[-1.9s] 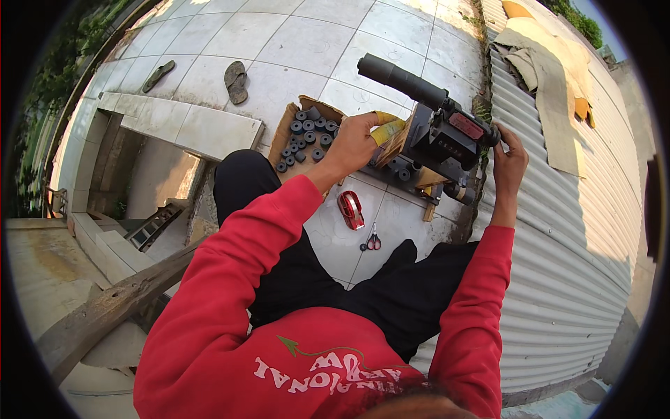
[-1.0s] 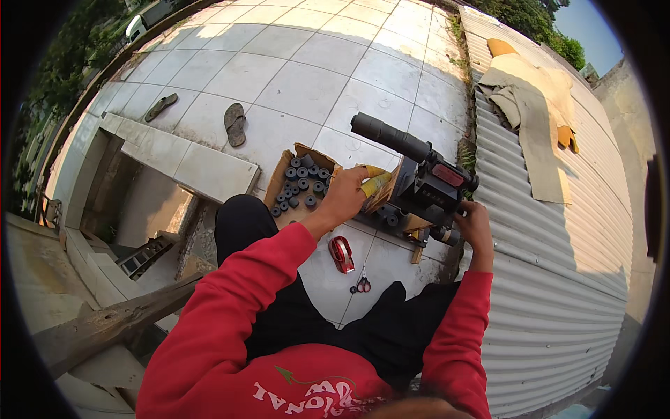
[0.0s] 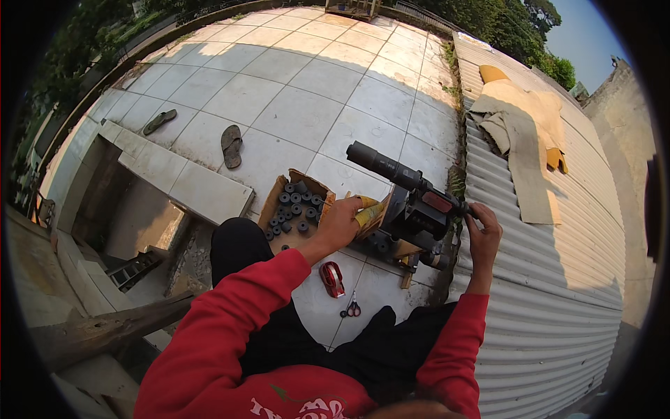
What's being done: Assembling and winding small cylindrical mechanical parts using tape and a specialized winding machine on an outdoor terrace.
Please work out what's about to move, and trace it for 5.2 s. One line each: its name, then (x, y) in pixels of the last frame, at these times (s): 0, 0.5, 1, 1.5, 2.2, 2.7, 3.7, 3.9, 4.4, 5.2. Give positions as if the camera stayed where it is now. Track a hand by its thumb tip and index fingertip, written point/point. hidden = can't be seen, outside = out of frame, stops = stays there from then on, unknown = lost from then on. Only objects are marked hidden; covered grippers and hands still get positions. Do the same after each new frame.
black crank handle of the winding machine: (471, 213) (465, 204) (453, 226) (462, 232) (455, 234) (470, 210) (452, 234) (452, 239) (473, 215) (471, 218)
right hand: (469, 216)/(471, 203) (464, 208)/(465, 194) (446, 230)/(448, 222) (457, 239)/(461, 229) (447, 241)/(447, 231) (470, 215)/(472, 207) (446, 235)/(448, 225) (447, 242)/(448, 233) (470, 220)/(472, 210) (467, 224)/(469, 215)

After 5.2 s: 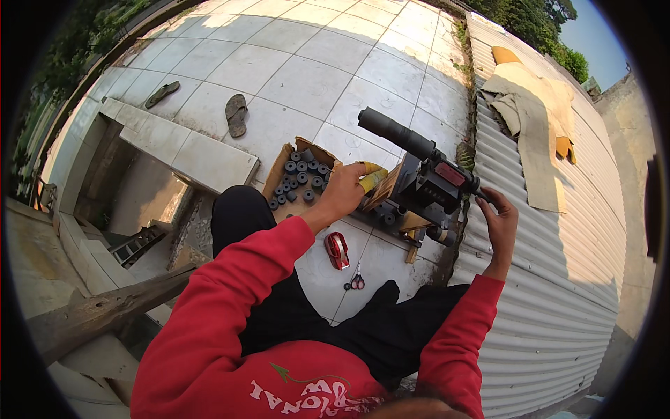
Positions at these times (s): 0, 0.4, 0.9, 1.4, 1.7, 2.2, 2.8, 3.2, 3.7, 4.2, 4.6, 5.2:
black crank handle of the winding machine: (482, 196) (462, 201) (482, 188) (459, 216) (470, 212) (472, 214) (471, 213) (472, 211) (460, 217) stops
left hand: (375, 178)/(380, 169) (376, 178)/(381, 171) (376, 178)/(380, 170) (372, 178)/(378, 168) (373, 174)/(378, 165) (377, 174)/(381, 165) (376, 170)/(379, 163) (378, 168)/(381, 163) (371, 165)/(373, 160) (372, 164)/(375, 159) (365, 185)/(373, 182) (361, 206)/(366, 203)
right hand: (477, 201)/(480, 193) (460, 205)/(462, 195) (478, 194)/(481, 187) (457, 220)/(459, 212) (468, 218)/(470, 212) (469, 219)/(472, 209) (469, 217)/(471, 209) (469, 216)/(472, 207) (356, 213)/(363, 197) (338, 265)/(336, 253) (396, 248)/(391, 234) (455, 224)/(461, 209)

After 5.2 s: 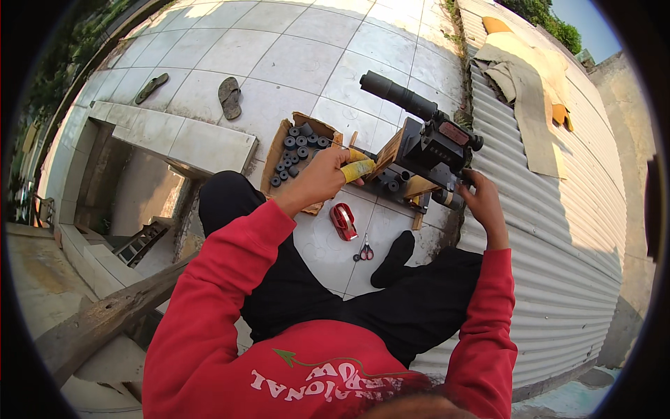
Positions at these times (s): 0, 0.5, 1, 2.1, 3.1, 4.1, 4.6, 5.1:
black crank handle of the winding machine: (467, 179) (463, 176) (464, 171) (464, 174) (480, 142) (485, 153) (481, 143) (478, 145)
left hand: (366, 170)/(371, 168) (361, 213)/(362, 207) (339, 234)/(341, 233) (333, 231)/(333, 229) (375, 149)/(378, 141) (378, 141)/(381, 133) (378, 141)/(382, 132) (380, 133)/(385, 123)
right hand: (460, 185)/(463, 171) (459, 181)/(457, 171) (457, 172)/(456, 164) (458, 180)/(456, 171) (479, 146)/(479, 134) (483, 162)/(484, 152) (476, 145)/(476, 135) (472, 144)/(472, 135)

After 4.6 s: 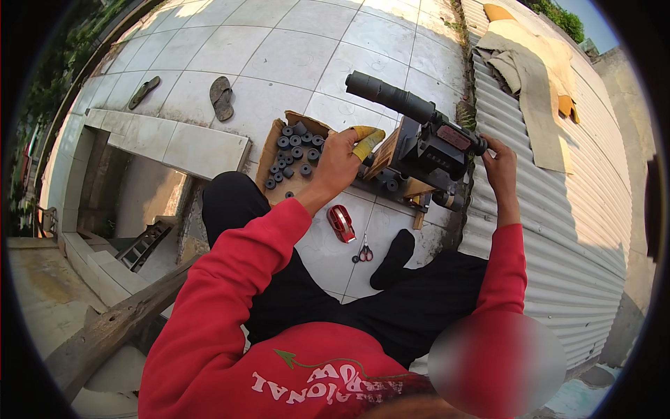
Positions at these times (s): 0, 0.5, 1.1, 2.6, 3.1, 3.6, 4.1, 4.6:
black crank handle of the winding machine: (486, 145) (483, 146) (467, 177) (446, 185) stops
small dark gray spool: (368, 159) (368, 159) (368, 159) hidden hidden hidden (319, 149) (317, 141)
left hand: (372, 144)/(377, 134) (374, 136)/(380, 124) (373, 135)/(378, 123) (341, 119)/(345, 108) (344, 115)/(350, 103) (329, 114)/(335, 103) (322, 119)/(326, 109) (317, 119)/(320, 109)
right hand: (480, 145)/(480, 134) (476, 144)/(476, 134) (461, 180)/(460, 170) (346, 152)/(352, 136) (336, 143)/(338, 138) (325, 151)/(329, 137) (309, 145)/(313, 131) (309, 145)/(313, 131)

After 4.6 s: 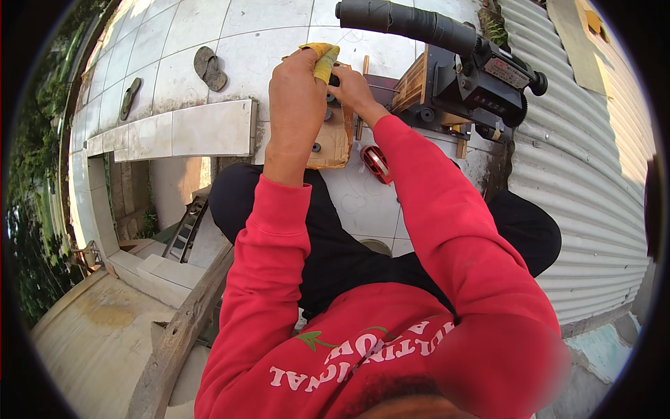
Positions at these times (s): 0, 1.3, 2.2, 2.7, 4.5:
small dark gray spool: (334, 80) (331, 65) (354, 86) (336, 58) (325, 58)
left hand: (323, 64)/(323, 50) (315, 56)/(311, 47) (329, 58)/(332, 51) (309, 59)/(306, 47) (303, 54)/(300, 38)
right hand: (325, 87)/(326, 70) (324, 73)/(329, 55) (343, 91)/(360, 77) (322, 68)/(331, 55) (320, 67)/(318, 49)

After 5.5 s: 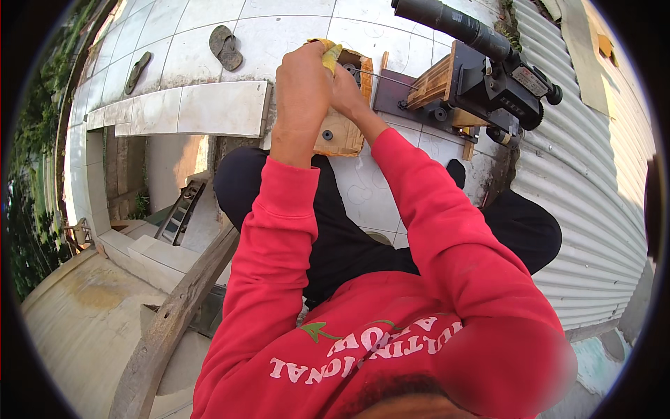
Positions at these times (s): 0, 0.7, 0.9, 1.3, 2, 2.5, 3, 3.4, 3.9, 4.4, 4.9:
black crank handle of the winding machine: (514, 136) (514, 136) (514, 136) (514, 136) (514, 136) (537, 91) (525, 113) (549, 129) (539, 96) (540, 131) (551, 97)
small dark gray spool: (351, 71) (454, 180) hidden hidden hidden hidden hidden hidden (414, 156) stops
left hand: (326, 59)/(323, 50) (403, 189)/(406, 183) (412, 217)/(416, 207) (350, 188)/(346, 144) (397, 146)/(406, 131) (391, 157)/(398, 145) (408, 132)/(416, 121) (411, 109)/(418, 104) (413, 95)/(420, 88) (416, 103)/(423, 94) (412, 104)/(417, 93)
right hand: (311, 82)/(318, 66) (443, 143)/(433, 121) (449, 165)/(413, 149) (420, 190)/(401, 173) (571, 115)/(565, 100) (525, 88)/(523, 77) (516, 114)/(514, 103) (538, 127)/(539, 115) (526, 91)/(525, 83) (532, 135)/(531, 123) (532, 86)/(532, 74)

